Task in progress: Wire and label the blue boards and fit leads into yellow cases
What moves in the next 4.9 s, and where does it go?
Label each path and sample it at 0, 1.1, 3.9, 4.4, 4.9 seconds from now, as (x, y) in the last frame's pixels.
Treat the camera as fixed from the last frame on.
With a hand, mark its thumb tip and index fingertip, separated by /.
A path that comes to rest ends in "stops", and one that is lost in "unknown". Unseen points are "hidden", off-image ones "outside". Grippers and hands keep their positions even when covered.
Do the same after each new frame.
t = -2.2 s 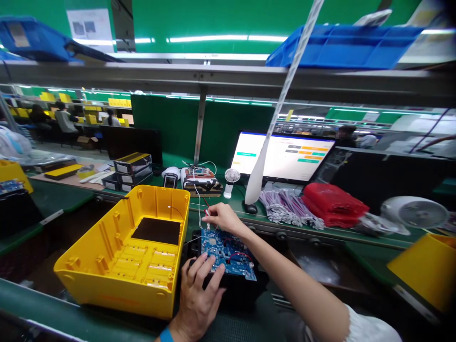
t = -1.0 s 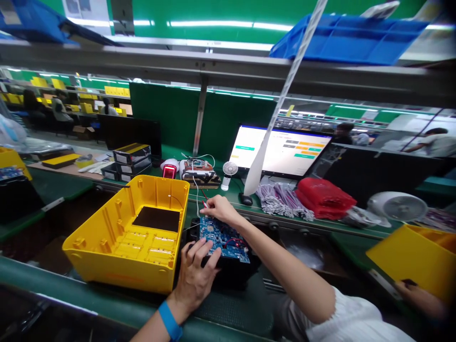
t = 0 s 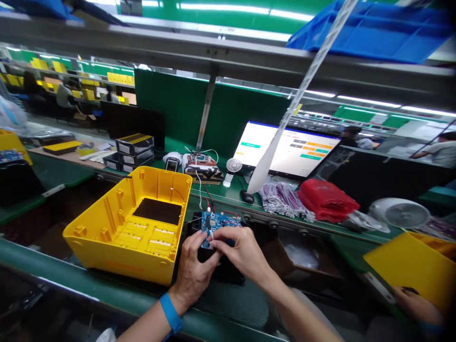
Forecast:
long white strip of QR labels: (284, 122) (308, 83) (314, 94) stops
left hand: (213, 257)/(223, 249) (258, 196)/(270, 175) unknown
right hand: (211, 241)/(211, 246) (270, 143)/(279, 140) (249, 197)/(249, 191) (249, 197)/(251, 193) (250, 196)/(256, 191)

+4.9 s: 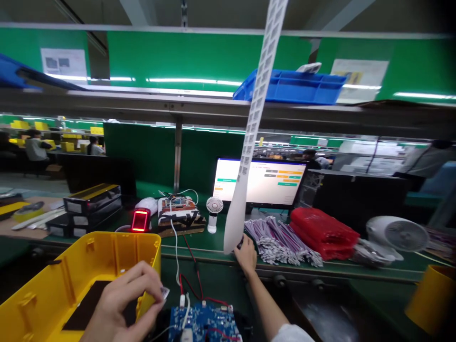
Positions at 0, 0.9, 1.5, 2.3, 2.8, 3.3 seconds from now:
small QR code sticker: (164, 293) outside outside outside stops
right hand: (237, 244)/(243, 235) outside outside outside (199, 271)/(203, 285) (169, 292)/(182, 302)

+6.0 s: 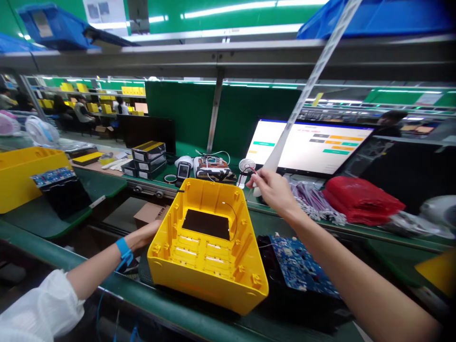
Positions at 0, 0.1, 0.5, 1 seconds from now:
red and black lead with white plug: (250, 174) (247, 180) (238, 210) (240, 213)
right hand: (253, 176)/(251, 184) (250, 184)/(250, 193) (242, 220)/(244, 228) (240, 224)/(241, 230)

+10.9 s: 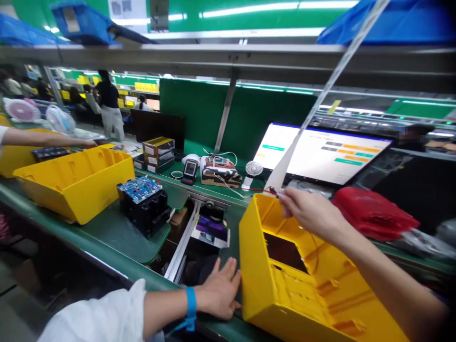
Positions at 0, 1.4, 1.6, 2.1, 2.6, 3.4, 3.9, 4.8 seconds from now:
red and black lead with white plug: (271, 191) (259, 208) (260, 208) (269, 220) (251, 198) (232, 202) (234, 204) (234, 207)
yellow plastic case: (306, 276) (430, 293) stops
green tray pallet: (232, 261) (320, 286) (320, 286) hidden hidden hidden hidden hidden
yellow plastic case: (80, 181) (106, 196) (121, 203) (153, 217) (165, 214) stops
blue circuit board on black base: (140, 191) (180, 206) (201, 216) (251, 236) (248, 243) stops
green tray pallet: (128, 237) (165, 254) (182, 264) (225, 285) (248, 306) stops
left hand: (242, 315)/(244, 272) (172, 272)/(171, 262) (193, 293)/(193, 276) (240, 323)/(245, 310) (239, 269)/(245, 251) (235, 262)/(246, 250) (235, 262)/(246, 249) (234, 261)/(243, 254)
right hand: (282, 197)/(286, 207) (264, 217)/(260, 223) (264, 216)/(257, 221) (277, 213)/(274, 222) (252, 202)/(253, 208) (228, 207)/(236, 211) (231, 207)/(239, 211) (231, 244)/(236, 249)

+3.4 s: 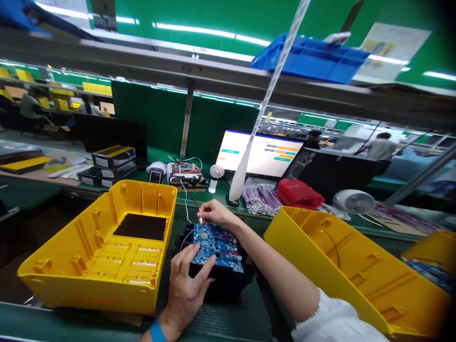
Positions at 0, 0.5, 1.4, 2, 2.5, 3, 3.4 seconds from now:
long white strip of QR labels: (260, 114) (260, 114) (260, 114) (260, 114) (273, 96) (322, 64) (331, 70)
small QR code sticker: hidden hidden hidden hidden hidden (258, 147) (236, 151)
left hand: (206, 273)/(214, 258) (206, 272)/(214, 257) (205, 273)/(212, 262) (201, 293)/(219, 273) (245, 224)/(253, 202) (257, 158)/(254, 147) (235, 143)/(230, 148)
right hand: (194, 215)/(202, 217) (197, 215)/(205, 217) (199, 256)/(204, 261) (214, 238)/(215, 234) (247, 145)/(252, 145) (259, 153)/(260, 150) (266, 158)/(267, 153)

